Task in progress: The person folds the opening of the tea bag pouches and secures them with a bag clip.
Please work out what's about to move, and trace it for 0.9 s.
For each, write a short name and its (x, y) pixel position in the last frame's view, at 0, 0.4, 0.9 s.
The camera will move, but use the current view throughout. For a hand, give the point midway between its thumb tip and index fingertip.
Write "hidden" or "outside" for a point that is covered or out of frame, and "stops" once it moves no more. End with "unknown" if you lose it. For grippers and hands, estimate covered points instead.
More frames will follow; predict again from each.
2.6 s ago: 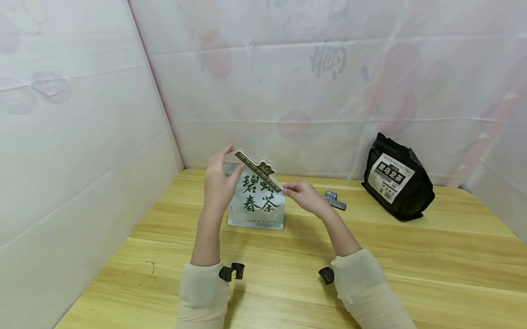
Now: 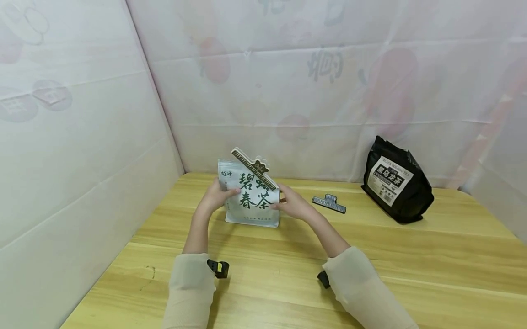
left hand: (242, 187) (234, 181) (232, 177)
right hand: (277, 196) (299, 192) (343, 182)

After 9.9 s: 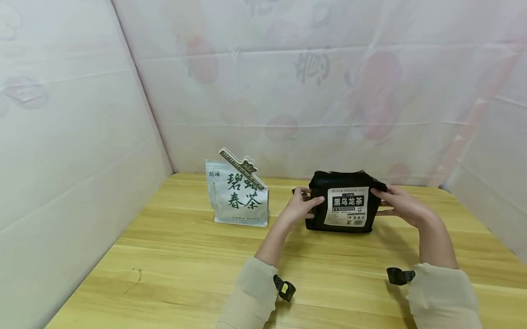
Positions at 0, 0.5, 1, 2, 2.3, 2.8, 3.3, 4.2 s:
left hand: (326, 194) (322, 193) (317, 191) (316, 187) (318, 188) (340, 183) (364, 177) (367, 178)

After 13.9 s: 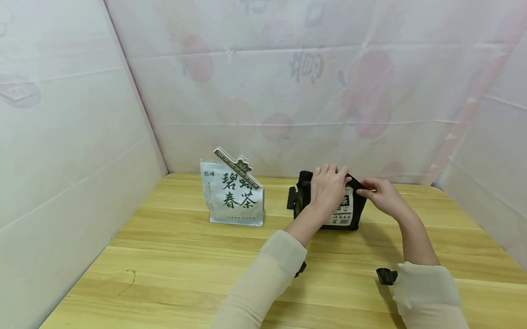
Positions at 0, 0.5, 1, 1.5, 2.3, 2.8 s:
left hand: (357, 178) (357, 177) (357, 178) (357, 178) (353, 175) (326, 170)

